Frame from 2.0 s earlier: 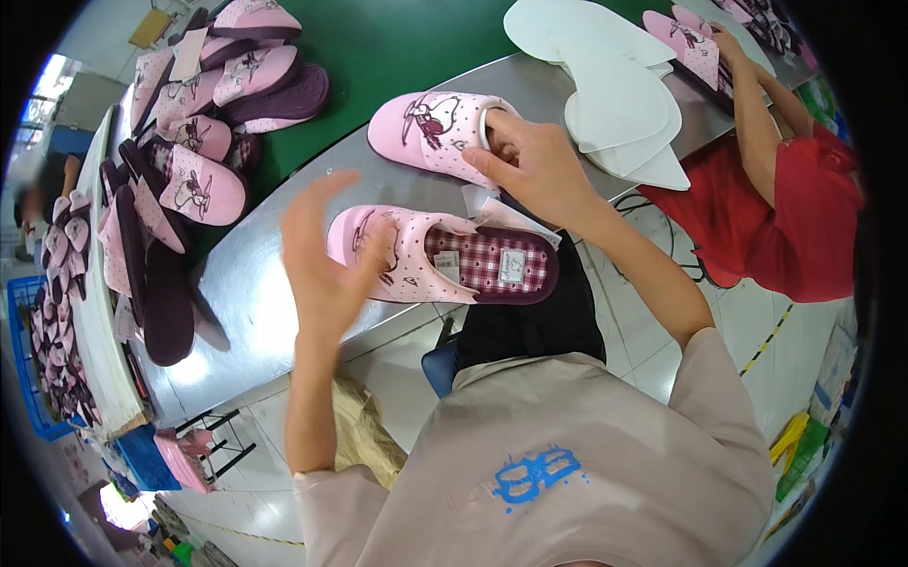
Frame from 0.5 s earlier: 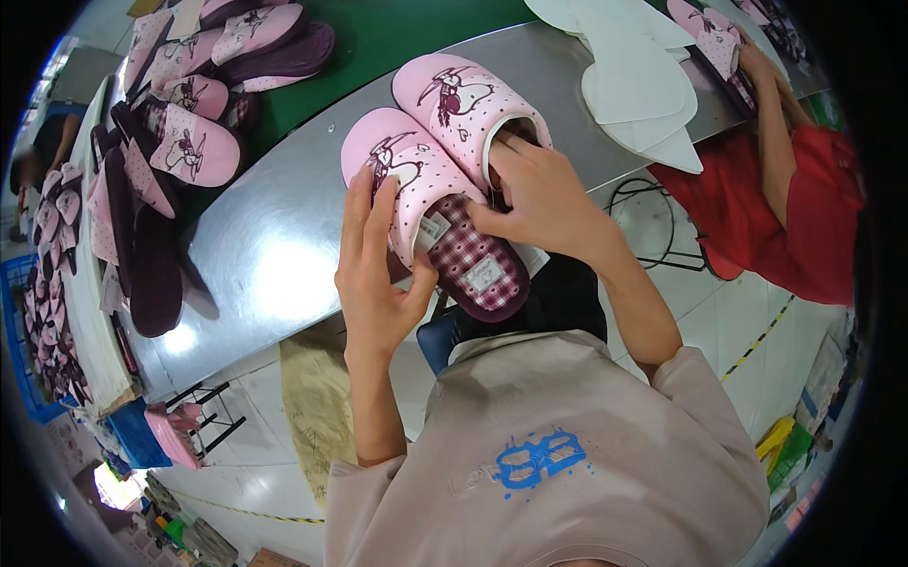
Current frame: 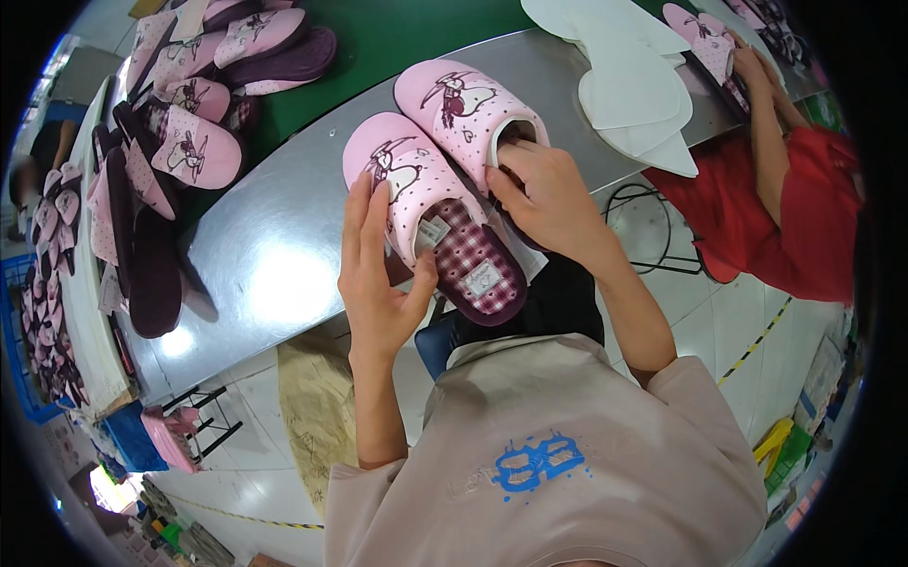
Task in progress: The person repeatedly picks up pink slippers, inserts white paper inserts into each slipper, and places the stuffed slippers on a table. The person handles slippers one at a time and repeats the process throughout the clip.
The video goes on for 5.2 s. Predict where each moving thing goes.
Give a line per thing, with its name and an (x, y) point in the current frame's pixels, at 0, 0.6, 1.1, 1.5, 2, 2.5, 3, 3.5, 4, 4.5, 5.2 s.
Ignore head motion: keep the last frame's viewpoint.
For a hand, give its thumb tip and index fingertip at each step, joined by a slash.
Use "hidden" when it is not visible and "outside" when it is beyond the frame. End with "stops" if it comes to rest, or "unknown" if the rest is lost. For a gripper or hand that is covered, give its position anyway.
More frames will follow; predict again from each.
pink slipper with cartoon print: (430, 215) (430, 211) (417, 209) (414, 207) (412, 209) (422, 195) outside stops
pink slipper with cartoon print: (480, 128) (483, 126) (485, 123) (482, 122) (480, 121) (508, 143) outside stops
pink slipper with cartoon print: outside outside outside outside outside outside outside (271, 8) (409, 141) (439, 215) (467, 242)
pink slipper with cartoon print: hidden hidden hidden hidden hidden hidden hidden hidden outside (518, 107) (518, 107)
left hand: (420, 248)/(385, 183) (410, 219)/(388, 167) (377, 227)/(381, 157) (377, 219)/(373, 154) (376, 228)/(376, 155) (383, 231)/(368, 152) outside outside (416, 192)/(427, 142) (430, 214)/(427, 177) (452, 227)/(441, 193)
right hand: (485, 173)/(494, 168) (489, 167)/(498, 166) (488, 169)/(498, 162) (483, 163)/(497, 161) (483, 159)/(493, 163) (473, 246)/(510, 193) outside (511, 168)/(512, 157) (549, 130)/(554, 86) (506, 123)/(509, 81) (608, 117)/(606, 81)

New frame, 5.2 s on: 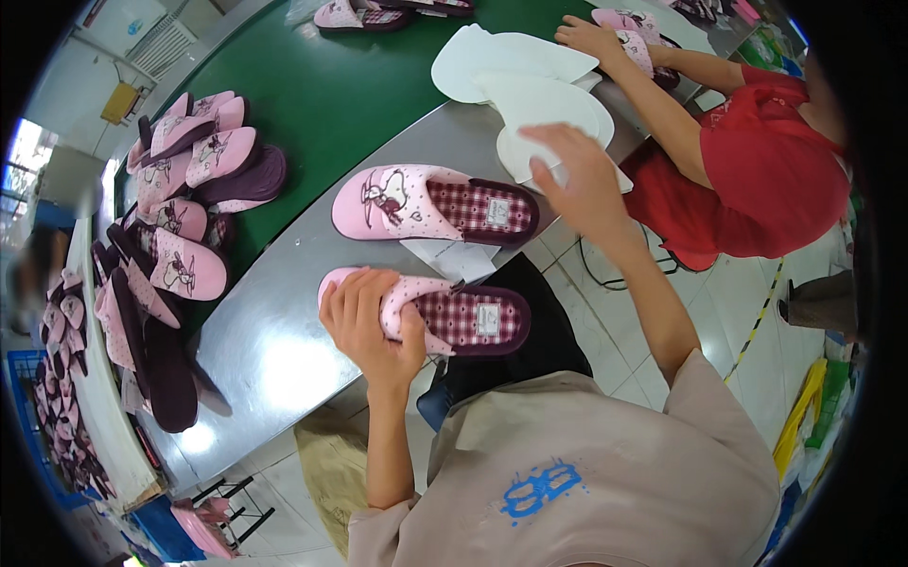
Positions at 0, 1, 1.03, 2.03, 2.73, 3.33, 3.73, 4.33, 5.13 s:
pink slipper with cartoon print: (428, 315) (444, 277) (445, 278) (446, 285) (432, 276) (433, 274) (433, 273) (356, 273) (356, 273)
white paper insert: (546, 113) (596, 55) (600, 53) (486, 367) (517, 293) (472, 272) (459, 266) (468, 284) (492, 342)
left hand: (411, 305)/(395, 279) (440, 263)/(406, 219) (442, 268)/(398, 219) (460, 388)/(369, 299) (426, 316)/(402, 230) (431, 316)/(412, 226) (435, 314)/(412, 225) (447, 346)/(425, 268) (499, 378)/(404, 254)
right hand: (533, 166)/(525, 132) (601, 77)/(604, 80) (606, 82)/(608, 93) (550, 375)/(545, 328) (545, 315)/(558, 294) (475, 295)/(486, 263) (455, 296)/(458, 263) (536, 324)/(552, 227) (548, 344)/(526, 308)

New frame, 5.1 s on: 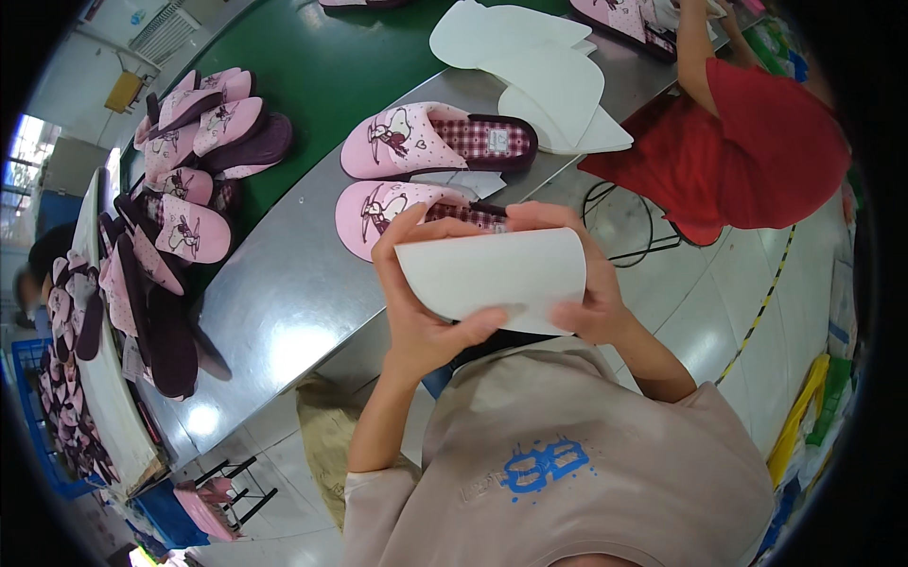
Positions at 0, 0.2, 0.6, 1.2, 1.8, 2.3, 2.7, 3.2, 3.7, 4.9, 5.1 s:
pink slipper with cartoon print: (411, 215) (411, 215) (429, 226) (424, 223) (421, 220) (422, 214) (435, 220) (433, 224) (430, 222) (439, 220) (437, 222)
white paper insert: (494, 279) (540, 240) (506, 239) (453, 214) (446, 211) (430, 199) (428, 206) (421, 214) hidden hidden hidden
left hand: (502, 320)/(407, 197) (441, 296)/(372, 175) (426, 276)/(404, 186) (434, 267)/(409, 184) (442, 257)/(412, 182) (437, 248)/(403, 176) (424, 237)/(397, 181) (355, 195)/(358, 185) (320, 197)/(318, 185) (383, 269)/(386, 228) (375, 264)/(377, 233)
right hand: (551, 289)/(528, 254) (567, 266)/(563, 232) (532, 264)/(534, 235) (452, 238)/(454, 220) (447, 228)/(450, 213) (435, 223)/(433, 210) (436, 258)/(445, 238) (437, 251)/(440, 243) (422, 240)/(426, 255) (414, 294)/(397, 251) (418, 289)/(408, 243)

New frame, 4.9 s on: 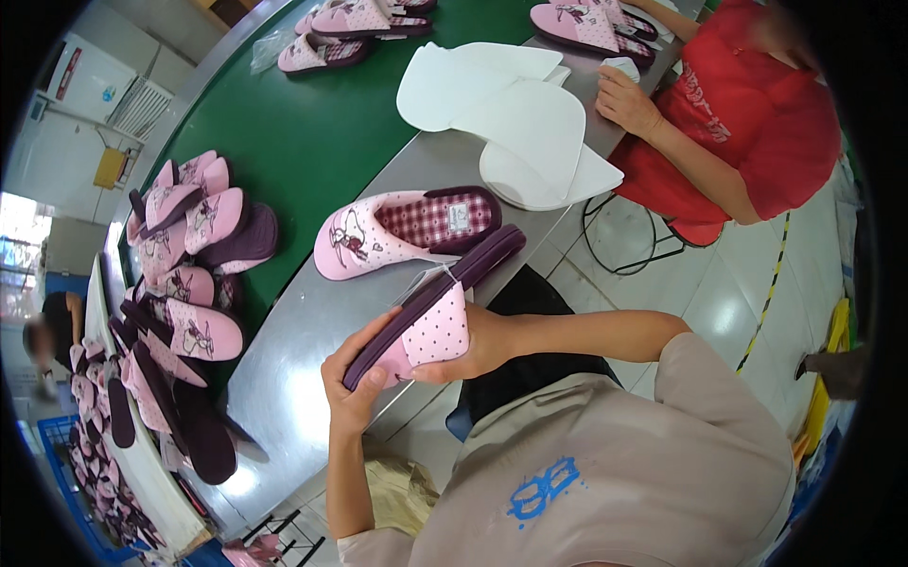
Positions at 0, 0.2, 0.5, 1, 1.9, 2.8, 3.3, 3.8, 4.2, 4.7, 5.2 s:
pink slipper with cartoon print: (430, 312) (428, 314) (426, 316) (430, 316) (431, 316) (425, 321) (427, 316) (425, 317) (409, 329) (425, 330) (429, 328)
white paper insert: (533, 130) (533, 130) (533, 130) (533, 130) (533, 130) (533, 130) (533, 130) (533, 130) (533, 130) (511, 122) (527, 113)
left hand: (385, 368)/(383, 316) (377, 363)/(375, 322) (373, 361)/(372, 322) (379, 366)/(372, 325) (345, 364)/(357, 327) (389, 355)/(350, 314) (407, 347)/(348, 297) (380, 330)/(335, 289) (367, 310)/(361, 290) (405, 305)/(399, 293) (398, 305)/(396, 293)
right hand: (420, 379)/(397, 337) (423, 374)/(406, 328) (450, 372)/(443, 335) (454, 364)/(443, 338) (459, 361)/(451, 341) (450, 351)/(438, 286) (445, 347)/(445, 275) (442, 356)/(434, 293) (483, 144)/(491, 108) (476, 132)/(493, 86) (483, 116)/(488, 101)

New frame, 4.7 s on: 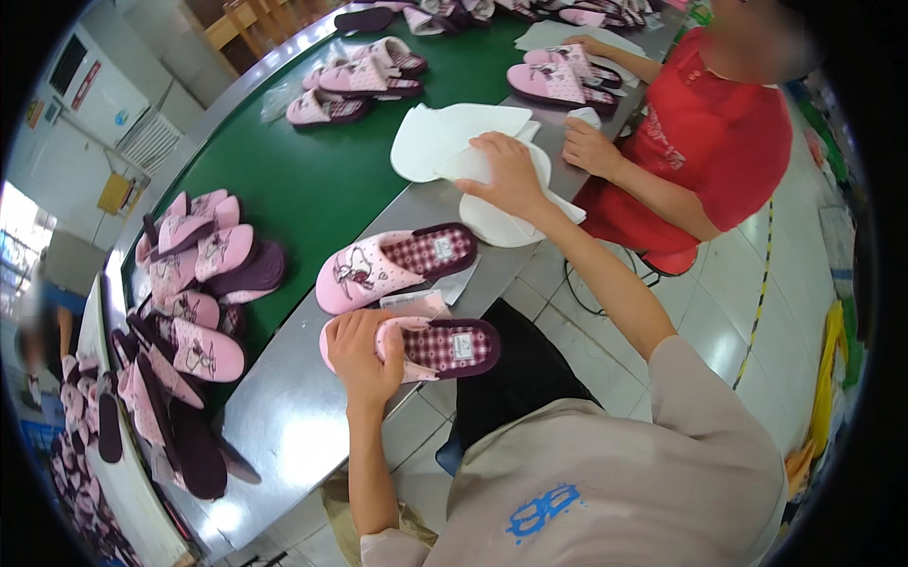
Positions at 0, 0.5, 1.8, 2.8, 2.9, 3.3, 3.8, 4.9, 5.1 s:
white paper insert: (490, 173) (513, 162) (487, 349) (456, 368) (455, 362) (468, 343) (463, 255) (385, 246) (383, 249)
left hand: (397, 328)/(392, 320) (391, 327)/(389, 320) (518, 441)/(412, 303) (446, 382)/(379, 324) (438, 378)/(375, 324) (404, 359)/(380, 330) (379, 304)/(342, 247) (400, 289)/(367, 232) (402, 288)/(368, 234)
right hand: (459, 183)/(473, 142) (465, 168)/(469, 155) (500, 280)/(477, 295) (504, 377)/(481, 335) (504, 372)/(483, 330) (517, 340)/(502, 308) (489, 251)/(496, 229) (407, 262)/(406, 247) (403, 265)/(403, 251)

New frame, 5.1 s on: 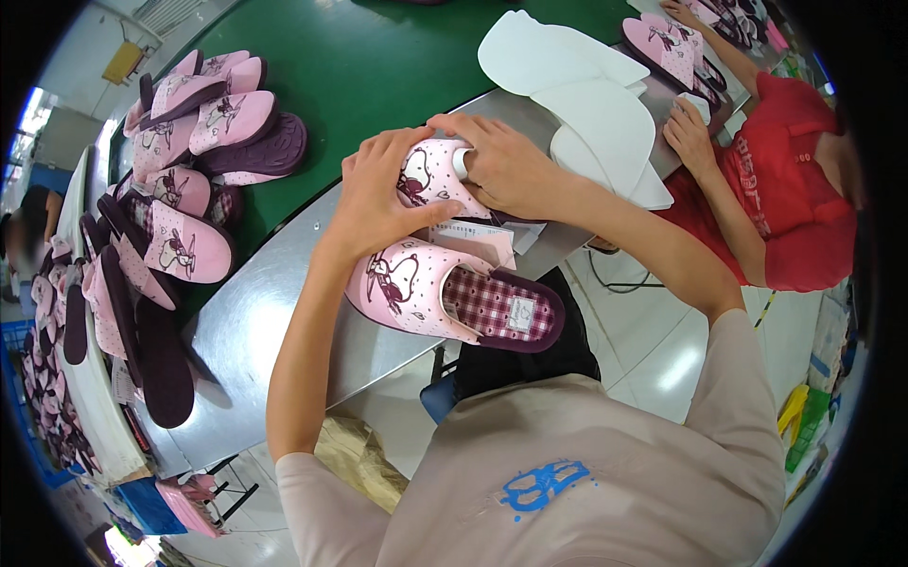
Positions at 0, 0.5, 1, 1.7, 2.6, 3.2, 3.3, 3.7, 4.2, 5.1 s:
pink slipper with cartoon print: (454, 296) (454, 296) (454, 296) (454, 296) (454, 296) (454, 296) (454, 296) (454, 296) (454, 296) (431, 279)
pink slipper with cartoon print: (445, 177) (447, 179) (445, 184) (460, 191) (519, 190) (505, 181) (507, 176) (496, 185) (498, 195) (494, 212)
left hand: (456, 213)/(428, 135) (453, 193)/(423, 135) (399, 148)/(399, 140) (346, 142)/(348, 129) (433, 205)/(443, 162) (428, 188)/(437, 162) (430, 182)/(437, 159) (418, 161)/(426, 154) (446, 321)/(402, 252) (418, 314)/(387, 262)
right hand: (459, 184)/(463, 167) (452, 188)/(451, 171) (462, 219)/(472, 197) (438, 251)/(448, 232) (448, 275)/(419, 235) (435, 240)/(426, 204) (440, 233)/(434, 197) (455, 252)/(467, 227) (473, 244)/(489, 224) (466, 270)/(499, 248)

